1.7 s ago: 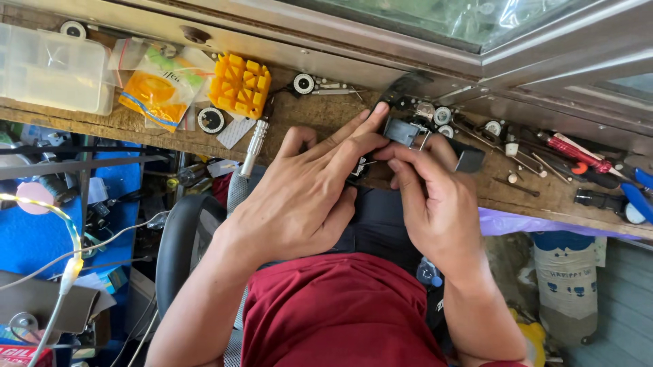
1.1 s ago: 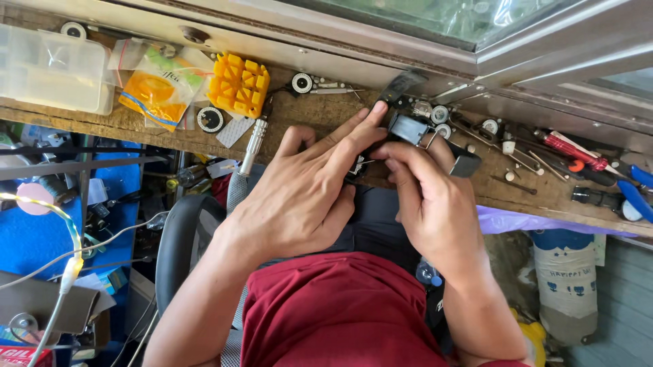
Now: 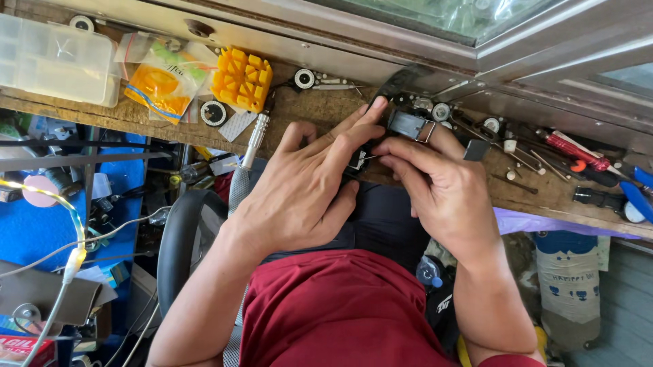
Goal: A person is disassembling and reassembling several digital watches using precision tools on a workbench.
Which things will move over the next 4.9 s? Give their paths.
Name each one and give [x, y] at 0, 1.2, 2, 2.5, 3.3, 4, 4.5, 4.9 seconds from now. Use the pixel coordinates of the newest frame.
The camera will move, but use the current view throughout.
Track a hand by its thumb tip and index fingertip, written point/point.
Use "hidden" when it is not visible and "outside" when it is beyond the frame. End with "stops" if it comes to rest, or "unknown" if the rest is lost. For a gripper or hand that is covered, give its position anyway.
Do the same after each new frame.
black digital watch with perforated strap: [359, 159] [360, 159] [358, 156] [363, 146] stops
thin black precision screwdriver: [377, 156] [377, 159] [383, 160] [397, 160] [397, 161] [406, 165] [396, 163] [397, 163]
left hand: [345, 190]/[379, 131] [347, 186]/[382, 128] [335, 171]/[378, 129] [339, 164]/[372, 113] [343, 180]/[342, 131] [352, 163]/[347, 126] [349, 163]/[352, 120] [356, 165]/[351, 128]
right hand: [390, 159]/[377, 147] [390, 161]/[378, 149] [385, 167]/[380, 154] [387, 163]/[386, 156] [382, 165]/[382, 158] [392, 161]/[392, 158] [387, 158]/[381, 156] [389, 159]/[384, 155]

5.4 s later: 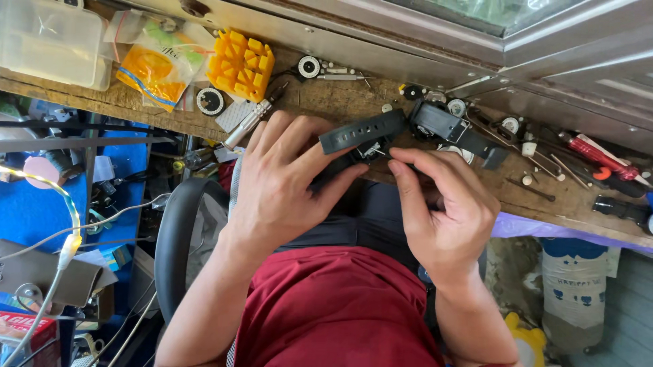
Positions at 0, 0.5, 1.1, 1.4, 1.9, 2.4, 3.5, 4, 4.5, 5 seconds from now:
thin black precision screwdriver: [402, 163] [406, 162] [395, 155] [393, 153] [395, 154] [395, 152] [397, 154] [410, 159] [421, 166] [417, 171]
left hand: [366, 162]/[354, 141] [370, 161]/[344, 153] [372, 161]/[338, 158] [372, 160]/[338, 159] [373, 161]/[347, 150] [375, 160]/[348, 150] [374, 160]/[340, 157] [377, 158]/[362, 141] [375, 161]/[358, 151] [356, 167]/[360, 154]
right hand: [400, 160]/[394, 155] [402, 158]/[398, 154] [407, 156]/[395, 150] [408, 154]/[392, 149] [410, 156]/[397, 150] [409, 153]/[395, 147] [408, 155]/[396, 150] [403, 157]/[395, 151] [412, 159]/[408, 158] [402, 164]/[401, 161]

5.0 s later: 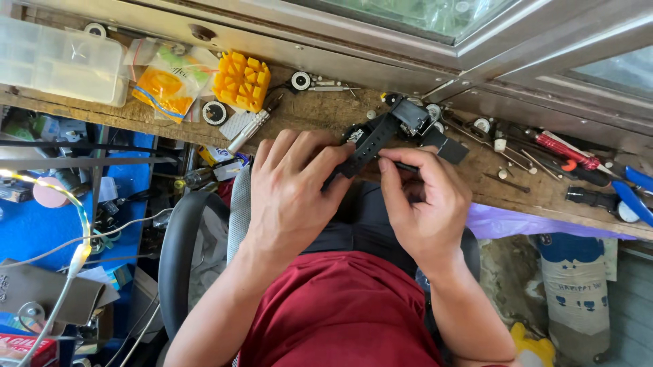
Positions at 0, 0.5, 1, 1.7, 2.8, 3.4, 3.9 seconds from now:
black digital watch with perforated strap: [361, 141] [364, 139] [363, 137] [380, 131] [356, 118] [336, 97] [336, 97]
black square watch with metal buckle: [416, 121] [416, 121] [416, 121] [416, 121] [463, 139] [428, 157] [419, 161]
thin black precision screwdriver: [400, 165] [404, 163] [401, 164] [516, 182] hidden hidden [439, 192]
left hand: [346, 165]/[349, 152] [348, 166]/[352, 151] [346, 167]/[352, 162] [389, 160]/[402, 170] [346, 153]/[351, 130] [389, 198]/[372, 182] [429, 183]/[427, 147]
right hand: [387, 160]/[386, 157] [388, 160]/[385, 155] [391, 164]/[385, 160] [517, 187]/[512, 177] [488, 176]/[504, 170] [453, 203]/[461, 200] [414, 213]/[431, 204]

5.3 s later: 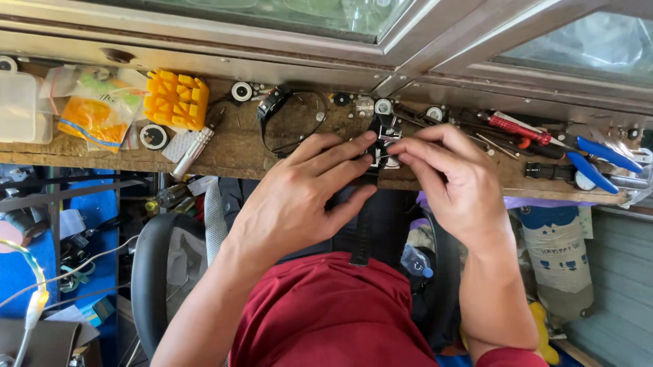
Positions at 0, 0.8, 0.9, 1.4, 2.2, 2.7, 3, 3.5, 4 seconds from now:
right hand: [407, 152]/[393, 146] [407, 149]/[392, 143] [405, 149]/[390, 145] [412, 153]/[404, 151] [403, 162]/[393, 157] stops

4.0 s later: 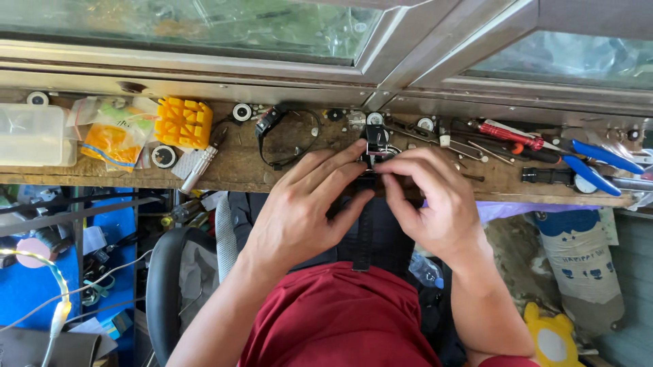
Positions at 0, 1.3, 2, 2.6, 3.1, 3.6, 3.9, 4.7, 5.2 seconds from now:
black square watch with metal buckle: [372, 160] [372, 159] [371, 157] [368, 150] [368, 161] [378, 160] [376, 159] [384, 172] [386, 177]
thin black precision screwdriver: [377, 171] [378, 173] [375, 173] [351, 164] [401, 164] [392, 173] [420, 176] [404, 184] [421, 203]
left hand: [369, 190]/[366, 168] [370, 190]/[365, 176] [364, 178]/[362, 174] [335, 173]/[335, 164] [353, 175]/[355, 156] [380, 176]/[369, 155] [387, 174]/[361, 159] [354, 179]/[360, 158] [366, 186]/[384, 165]
right hand: [388, 171]/[381, 170] [390, 173]/[379, 169] [388, 174]/[378, 169] [360, 166]/[352, 160] [404, 166]/[402, 163] [395, 174]/[394, 169] [411, 173]/[412, 169] [409, 192]/[414, 185] [411, 195]/[415, 192]

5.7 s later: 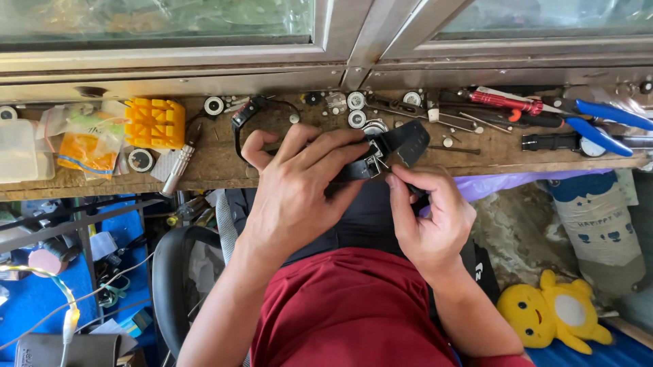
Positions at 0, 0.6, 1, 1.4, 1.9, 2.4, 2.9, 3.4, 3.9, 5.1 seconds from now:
thin black precision screwdriver: [408, 185] [404, 183] [407, 183] [397, 172] [404, 183] [389, 169] [389, 168] [389, 171] [405, 184] [396, 187]
right hand: [398, 176]/[401, 172] [396, 177]/[397, 175] [397, 175]/[404, 178] [395, 173]/[411, 186] [389, 170]/[386, 166] [396, 164]/[384, 160] [400, 164]/[388, 163] [396, 165]/[384, 161] [401, 171]/[395, 170] [396, 175]/[393, 172]

